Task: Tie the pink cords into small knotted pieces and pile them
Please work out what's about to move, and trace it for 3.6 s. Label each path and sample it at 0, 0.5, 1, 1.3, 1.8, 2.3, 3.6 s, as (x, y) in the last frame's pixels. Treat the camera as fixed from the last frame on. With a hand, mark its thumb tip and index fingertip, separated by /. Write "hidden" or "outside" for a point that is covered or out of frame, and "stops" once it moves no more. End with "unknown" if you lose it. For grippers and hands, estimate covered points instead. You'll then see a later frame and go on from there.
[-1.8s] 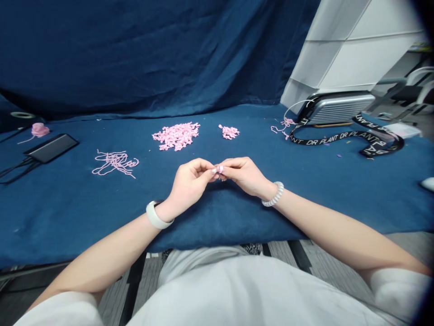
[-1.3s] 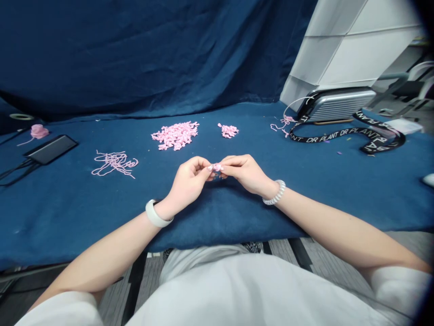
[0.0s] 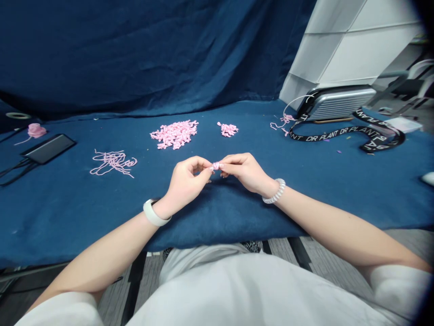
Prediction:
small knotted pink cord piece: (216, 166) (216, 165) (217, 169) (217, 167) (216, 167) (217, 169) (230, 142)
left hand: (216, 169)/(213, 171) (216, 166)/(213, 169) (220, 170)/(216, 174) (218, 168)/(217, 166) (217, 166)/(214, 171) (219, 169)/(215, 174) (206, 160)/(205, 155)
right hand: (218, 167)/(216, 167) (223, 167)/(216, 163) (216, 168)/(223, 174) (216, 168)/(222, 173) (218, 166)/(222, 172) (215, 169)/(221, 175) (234, 144)/(233, 149)

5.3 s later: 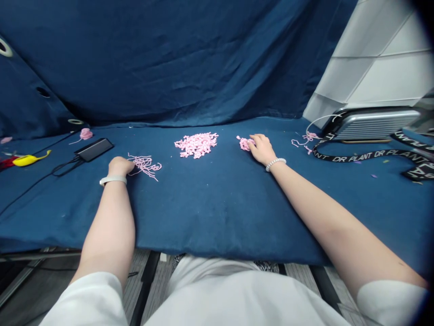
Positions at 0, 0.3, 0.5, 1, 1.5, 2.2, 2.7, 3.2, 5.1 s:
pink cord: hidden hidden hidden (133, 147) (145, 131) (231, 163) (232, 161) (241, 177) hidden
pink cord: hidden hidden hidden (129, 150) (142, 129) (227, 161) (188, 153) (155, 155) (155, 155)
right hand: (249, 143)/(249, 137) (249, 143)/(250, 137) (249, 143)/(249, 137) (249, 143)/(249, 139) (248, 143)/(248, 138) (230, 160)/(227, 170) (246, 165)/(244, 176) (244, 169)/(239, 178) (211, 237)/(200, 201)

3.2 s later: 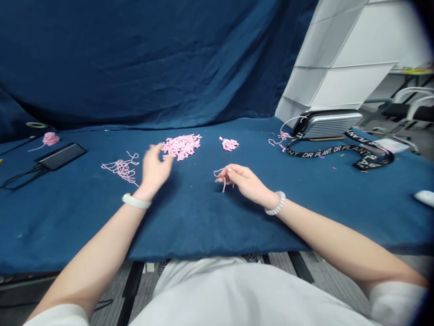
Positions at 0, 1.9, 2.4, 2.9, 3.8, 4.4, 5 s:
pink cord: (222, 177) hidden hidden hidden (213, 241) (205, 207) (221, 167)
right hand: (225, 168)/(220, 178) (194, 238)/(182, 203) (197, 247)/(184, 230) (220, 188)/(217, 184) (201, 224)/(193, 190) (206, 196)/(204, 195) (230, 165)/(234, 169)

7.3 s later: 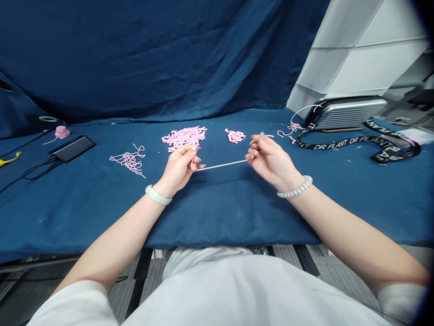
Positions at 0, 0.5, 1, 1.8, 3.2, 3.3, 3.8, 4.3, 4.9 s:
pink cord: (222, 165) (222, 187) (221, 185) (221, 192) (219, 189) (219, 189) (218, 189) (222, 183) (221, 188)
left hand: (199, 149)/(198, 151) (222, 170)/(221, 169) (223, 171)/(222, 171) (226, 175)/(229, 172) (219, 166)/(219, 168) (220, 166)/(221, 167) (219, 166)/(218, 169) (227, 176)/(225, 180) (229, 182)/(228, 186)
right hand: (256, 135)/(255, 140) (227, 166)/(226, 174) (225, 170)/(227, 174) (223, 172)/(229, 179) (214, 178)/(222, 190) (213, 180)/(219, 192) (213, 180)/(218, 195) (224, 168)/(224, 172) (222, 173)/(227, 182)

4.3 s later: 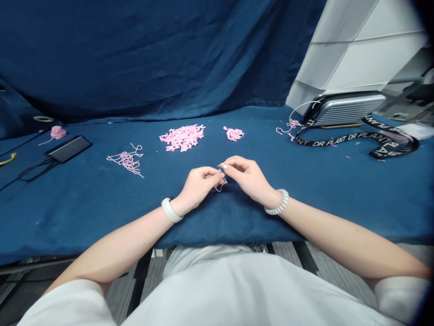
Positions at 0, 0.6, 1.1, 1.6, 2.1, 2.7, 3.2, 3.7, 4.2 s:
pink cord: (220, 182) (219, 187) (220, 187) (212, 176) (217, 167) (211, 177) (217, 181) (219, 184) (220, 184)
left hand: (225, 174)/(224, 179) (227, 180)/(226, 184) (229, 182)/(228, 186) (211, 159)/(212, 159) (197, 152)/(200, 153) (201, 153)/(203, 154) (221, 170)/(221, 173) (227, 181)/(226, 188) (228, 179)/(224, 189)
right hand: (222, 167)/(222, 171) (220, 171)/(225, 180) (220, 169)/(223, 176) (212, 180)/(212, 179) (227, 164)/(225, 161) (225, 175)/(225, 180) (226, 173)/(227, 177) (223, 176)/(223, 180) (223, 176)/(217, 174)

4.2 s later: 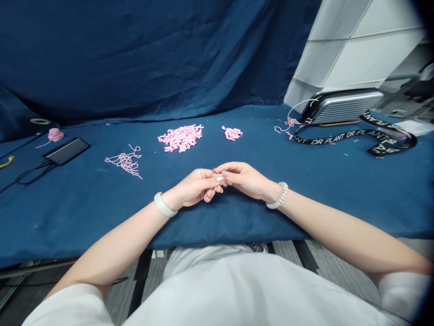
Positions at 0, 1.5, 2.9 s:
pink cord: (218, 184) (222, 172) (217, 167)
left hand: (226, 179)/(222, 189) (224, 176)/(224, 179) (220, 172)/(219, 173)
right hand: (221, 176)/(215, 174) (224, 165)/(223, 170) (220, 166)/(225, 175)

